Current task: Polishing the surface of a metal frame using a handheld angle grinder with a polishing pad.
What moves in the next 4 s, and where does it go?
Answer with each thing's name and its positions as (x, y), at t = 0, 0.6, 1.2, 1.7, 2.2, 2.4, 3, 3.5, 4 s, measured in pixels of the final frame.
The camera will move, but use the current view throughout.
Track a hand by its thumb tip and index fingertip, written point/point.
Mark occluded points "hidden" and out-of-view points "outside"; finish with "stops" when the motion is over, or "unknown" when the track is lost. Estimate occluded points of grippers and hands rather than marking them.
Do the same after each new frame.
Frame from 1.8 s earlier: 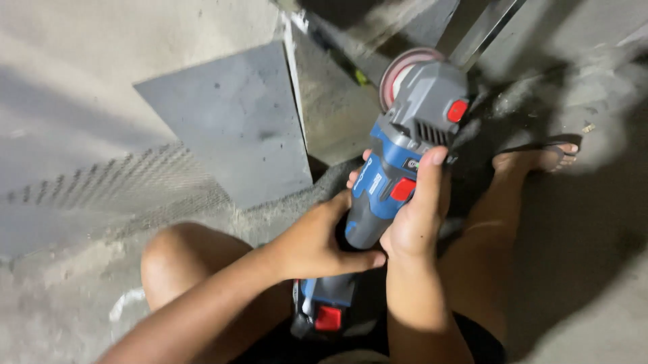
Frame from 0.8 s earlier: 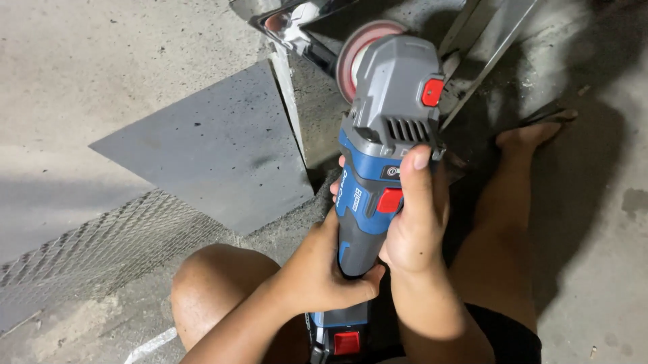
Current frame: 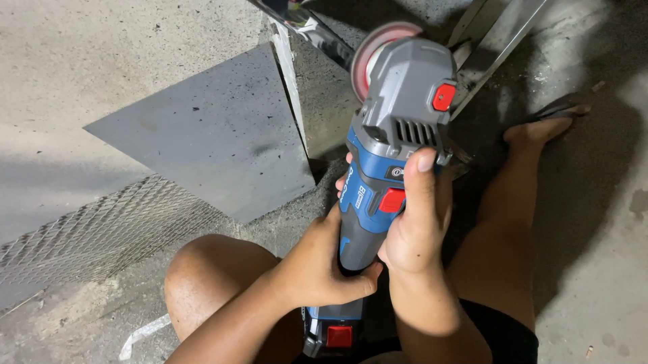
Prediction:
blue and gray cordless angle grinder: (376, 185) (373, 185) (372, 188) (369, 185) (374, 178) (373, 180) (380, 189) (365, 191) (357, 195)
left hand: (369, 277)/(368, 221) (370, 279)/(369, 221) (370, 276)/(367, 217) (370, 274)/(367, 206) (373, 274)/(369, 219) (372, 275)/(368, 209) (375, 285)/(373, 225) (367, 275)/(358, 226) (365, 271)/(355, 224)
right hand: (430, 160)/(374, 137) (424, 159)/(396, 122) (423, 161)/(387, 126) (417, 159)/(386, 118) (430, 150)/(377, 124) (425, 150)/(385, 114) (441, 163)/(390, 138) (408, 168)/(411, 131) (398, 173)/(401, 136)

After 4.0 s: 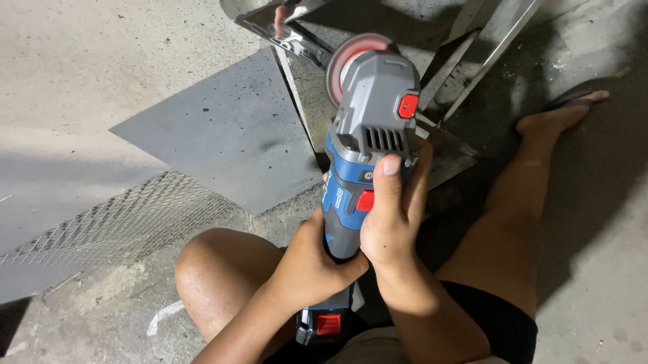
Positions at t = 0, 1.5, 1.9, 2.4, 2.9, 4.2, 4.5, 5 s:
blue and gray cordless angle grinder: (351, 186) (362, 182) (370, 186) (355, 175) (372, 179) (368, 170) (358, 170) (355, 178)
left hand: (362, 260)/(352, 215) (367, 256)/(356, 208) (375, 262)/(365, 217) (365, 256)/(353, 207) (387, 258)/(367, 218) (368, 249)/(347, 207) (365, 248)/(348, 207) (353, 247)/(342, 209)
right hand: (388, 163)/(393, 126) (406, 156)/(397, 123) (411, 160)/(404, 136) (397, 148)/(390, 117) (417, 151)/(403, 127) (432, 130)/(366, 125) (419, 126)/(358, 124) (402, 151)/(349, 136)

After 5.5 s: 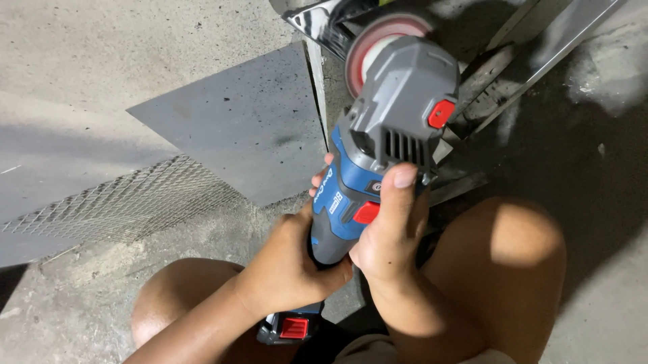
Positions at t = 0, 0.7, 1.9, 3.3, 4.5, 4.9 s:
blue and gray cordless angle grinder: (354, 192) (356, 189) (360, 187) (386, 186) (357, 183) (363, 184)
left hand: (345, 270)/(339, 228) (345, 266)/(340, 218) (349, 268)/(343, 225) (377, 302)/(371, 248) (353, 268)/(350, 211) (348, 270)/(346, 219)
right hand: (408, 173)/(358, 137) (410, 167)/(376, 117) (417, 169)/(377, 134) (460, 162)/(465, 90) (390, 179)/(412, 123) (346, 191)/(390, 144)

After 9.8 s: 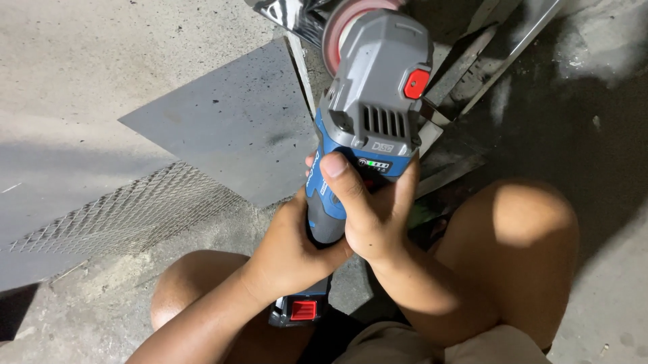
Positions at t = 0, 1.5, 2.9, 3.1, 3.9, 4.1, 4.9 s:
blue and gray cordless angle grinder: (349, 164) (348, 174) (343, 172) (343, 171) (344, 170) (351, 171) (361, 172)
left hand: (348, 245)/(337, 201) (349, 251)/(340, 199) (347, 249)/(335, 193) (346, 246)/(336, 195) (347, 245)/(336, 195) (349, 247)/(341, 205) (351, 258)/(343, 212)
right hand: (333, 172)/(374, 121) (376, 162)/(377, 117) (375, 158)/(373, 112) (377, 158)/(376, 110) (380, 155)/(377, 108) (392, 154)/(366, 117) (419, 149)/(356, 117)

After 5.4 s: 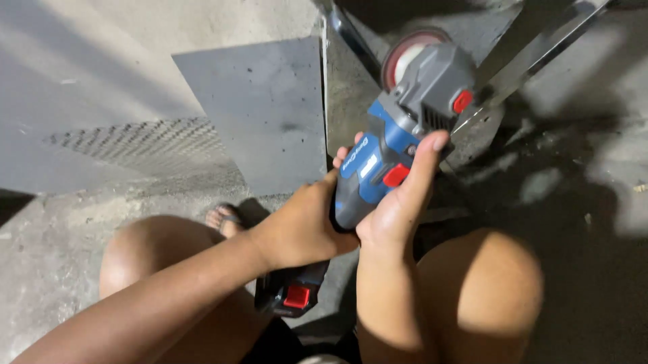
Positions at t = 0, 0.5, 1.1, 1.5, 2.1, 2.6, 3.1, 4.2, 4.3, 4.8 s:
blue and gray cordless angle grinder: (380, 162) (370, 159) (374, 152) (372, 147) (376, 152) (371, 147) (375, 153) (374, 149) stops
left hand: (349, 241)/(344, 201) (353, 222)/(345, 189) (364, 223)/(364, 186) (364, 221)/(362, 186) (365, 223)/(365, 184) (364, 217)/(361, 183) (365, 222)/(363, 185) (361, 218)/(361, 182) stops
right hand: (449, 145)/(384, 123) (423, 144)/(370, 129) (392, 140)/(456, 101) (393, 131)/(452, 86) (398, 137)/(455, 98) (394, 130)/(447, 85) (400, 136)/(452, 97) (398, 134)/(448, 91) stops

